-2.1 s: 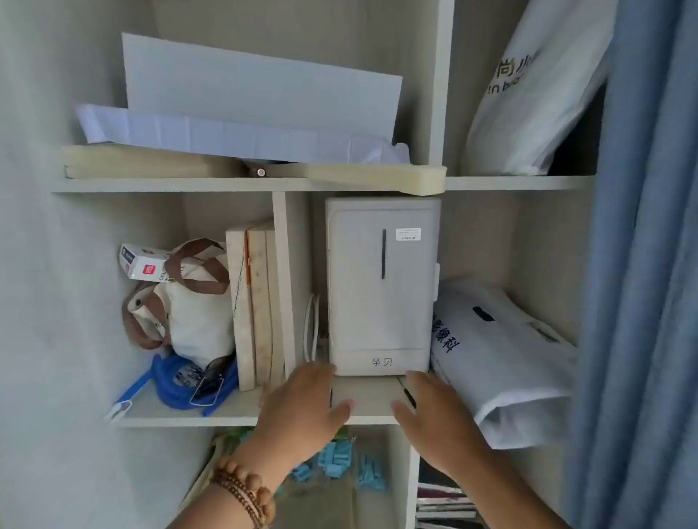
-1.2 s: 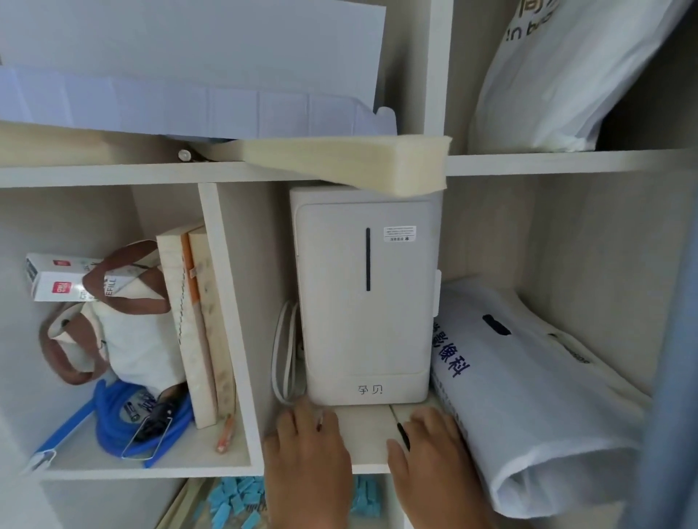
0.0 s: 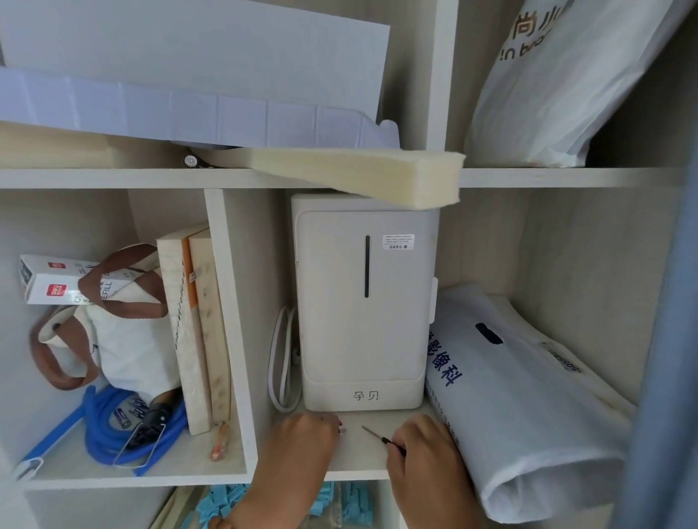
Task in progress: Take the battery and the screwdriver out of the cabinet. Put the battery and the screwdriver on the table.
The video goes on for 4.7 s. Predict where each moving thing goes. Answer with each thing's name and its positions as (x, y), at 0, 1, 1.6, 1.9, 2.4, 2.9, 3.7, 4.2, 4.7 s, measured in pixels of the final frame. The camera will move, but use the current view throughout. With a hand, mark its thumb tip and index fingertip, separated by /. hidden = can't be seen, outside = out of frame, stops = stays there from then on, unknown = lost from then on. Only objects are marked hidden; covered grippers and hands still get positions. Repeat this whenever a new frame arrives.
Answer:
bunch of red and blue batteries: (339, 429) outside hidden hidden hidden hidden hidden hidden hidden
small black screwdriver: (388, 442) (270, 513) hidden hidden hidden hidden hidden hidden hidden
left hand: (313, 494)/(321, 472) outside unknown
right hand: (388, 476)/(399, 468) (261, 528)/outside unknown

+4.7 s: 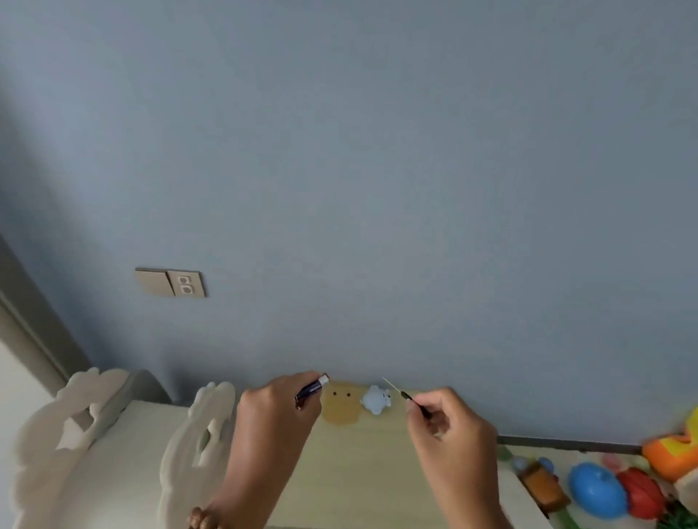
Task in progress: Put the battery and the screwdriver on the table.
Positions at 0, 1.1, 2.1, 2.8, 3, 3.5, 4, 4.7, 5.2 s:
bunch of red and blue batteries: (312, 388) (323, 444) (320, 451) (326, 457) stops
small black screwdriver: (410, 400) (380, 444) (382, 460) stops
left hand: (315, 393)/(313, 401) (315, 447)/(318, 448) (324, 478)/(306, 465) (330, 471)/(334, 450) (329, 469)/(332, 450) (324, 472)/(327, 454) (325, 472)/(327, 451) (331, 466)/(328, 424) (331, 452)/(326, 417)
right hand: (409, 410)/(411, 410) (378, 449)/(378, 451) (378, 471)/(382, 470) (377, 461)/(384, 470) (377, 460)/(384, 469) (380, 459)/(385, 469) (379, 460)/(385, 470) (379, 410)/(384, 382) (372, 411)/(374, 386)

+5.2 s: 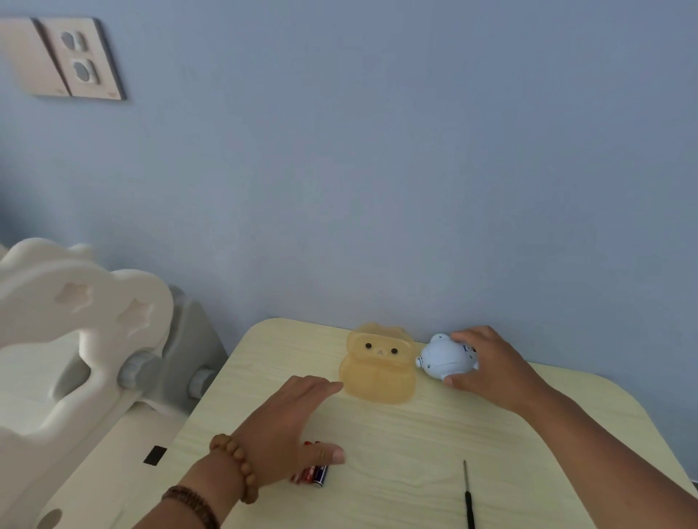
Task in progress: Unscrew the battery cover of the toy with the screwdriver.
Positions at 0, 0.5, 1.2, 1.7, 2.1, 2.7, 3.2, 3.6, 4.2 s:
small black screwdriver: (468, 497) (468, 497) (468, 497) (468, 497) (473, 495) (489, 496) (499, 492) (489, 493) (494, 484)
pale blue animal toy: (446, 358) (465, 367) (426, 500) (417, 502) (416, 495) (420, 492) stops
left hand: (346, 453)/(345, 376) (377, 428)/(369, 362) outside/(428, 437) outside/(420, 443) (410, 522)/(418, 437) (416, 524)/(423, 437) stops
right hand: (444, 383)/(449, 337) (456, 388)/(481, 358) outside/(437, 481) (453, 510)/(465, 462) outside (515, 525)/(503, 519) (526, 512)/(512, 508) (510, 508)/(500, 512) (512, 499)/(502, 501)

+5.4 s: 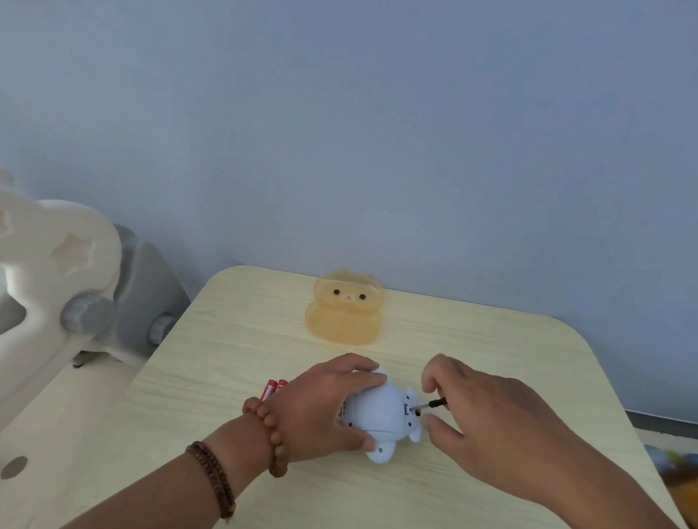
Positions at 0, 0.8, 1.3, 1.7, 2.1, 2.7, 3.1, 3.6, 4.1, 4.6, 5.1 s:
small black screwdriver: (433, 404) hidden hidden hidden hidden hidden (490, 393) (492, 417) (495, 414) stops
pale blue animal toy: (380, 413) (382, 413) (384, 413) (383, 413) (384, 413) (384, 412) (386, 412) (388, 412) (387, 413) (398, 413) (408, 408)
pale blue battery cover: (376, 410) (379, 407) (381, 406) (381, 407) (382, 408) (383, 407) (384, 407) (385, 407) (384, 407) (395, 398) (398, 403)
left hand: (378, 438)/(388, 367) (378, 441)/(388, 369) (380, 441)/(389, 366) (377, 439)/(389, 368) (380, 439)/(391, 368) (381, 440)/(392, 369) (382, 438)/(392, 367) (382, 439)/(394, 368) (380, 438)/(394, 369) (416, 409)/(405, 367) (422, 406)/(404, 381)
right hand: (420, 402)/(428, 390) (411, 383)/(436, 390) (412, 379)/(429, 386) (415, 379)/(439, 392) (426, 386)/(443, 398) (423, 380)/(446, 397) (487, 381)/(506, 421) (488, 412)/(506, 440) (420, 472)/(416, 394) (407, 450)/(407, 407) (402, 447)/(408, 408)

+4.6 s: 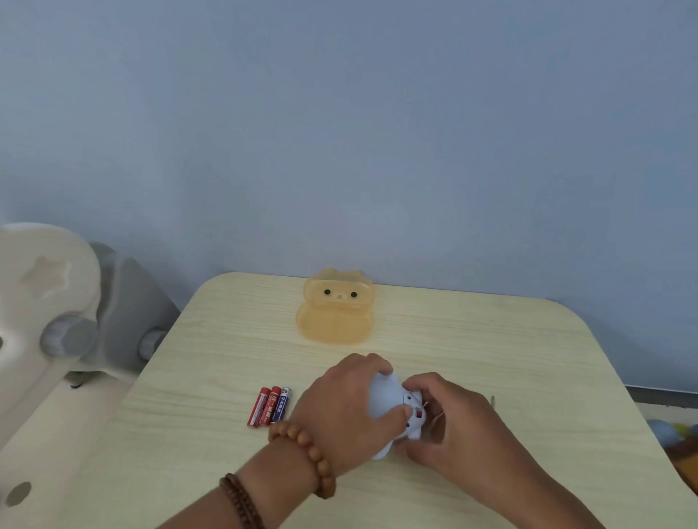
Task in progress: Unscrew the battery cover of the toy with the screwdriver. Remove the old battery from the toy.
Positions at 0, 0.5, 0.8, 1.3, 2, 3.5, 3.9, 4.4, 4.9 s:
pale blue animal toy: (393, 412) (403, 406) (405, 406) (405, 414) (400, 412) (413, 412) (408, 421) stops
pale blue battery cover: (385, 398) (389, 404) (391, 408) (395, 414) (343, 375) (330, 390) stops
left hand: (409, 407)/(397, 364) (416, 403)/(396, 379) (418, 401)/(398, 382) (403, 429)/(405, 372) (362, 370)/(332, 354) (427, 437)/(414, 370) (417, 397)/(398, 381) (421, 392)/(406, 380) (419, 404)/(426, 382)
right hand: (404, 450)/(401, 406) (399, 447)/(403, 406) (397, 449)/(405, 410) (406, 452)/(413, 408) (416, 461)/(420, 412) (436, 445)/(419, 396) (425, 448)/(411, 397) (416, 448)/(408, 399) (424, 451)/(415, 399)

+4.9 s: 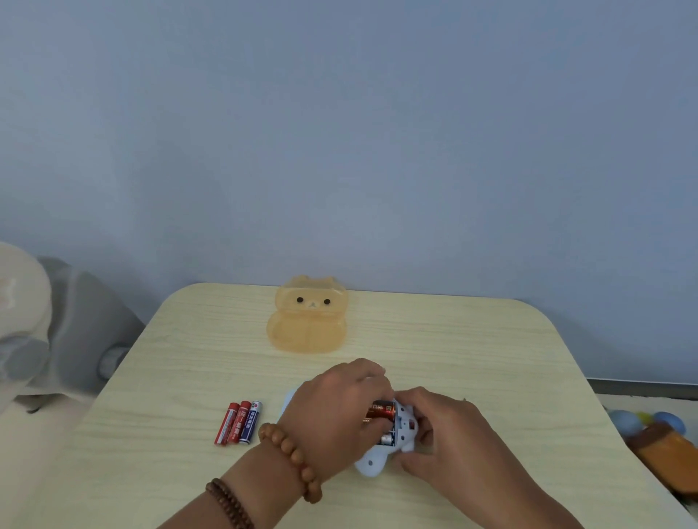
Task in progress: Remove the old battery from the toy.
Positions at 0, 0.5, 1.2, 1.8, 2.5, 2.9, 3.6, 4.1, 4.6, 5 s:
pale blue animal toy: (382, 431) (384, 432) (371, 418) (369, 415) (371, 418) (377, 412) (370, 412) (369, 414) (372, 419) (376, 416)
orange battery: (382, 410) (389, 413) (298, 322) (272, 316) (272, 328) stops
orange battery: (372, 414) (372, 414) (372, 414) (372, 414) (372, 414) (372, 414) (377, 410) (377, 411) (373, 415) (389, 358)
left hand: (389, 412)/(397, 389) (385, 407)/(385, 412) (314, 346)/(315, 306) (279, 337)/(286, 313) (279, 340)/(284, 315) (384, 459)/(373, 363) (380, 452)/(369, 374) (370, 451)/(367, 383) (374, 454)/(368, 385) (375, 454)/(364, 383)
right hand: (396, 459)/(387, 407) (394, 454)/(385, 406) (390, 455)/(383, 403) (391, 461)/(376, 401) (392, 458)/(383, 403) (407, 451)/(386, 397) (354, 400)/(369, 372) (355, 396)/(373, 371) (360, 422)/(357, 408) (385, 365)/(385, 340)

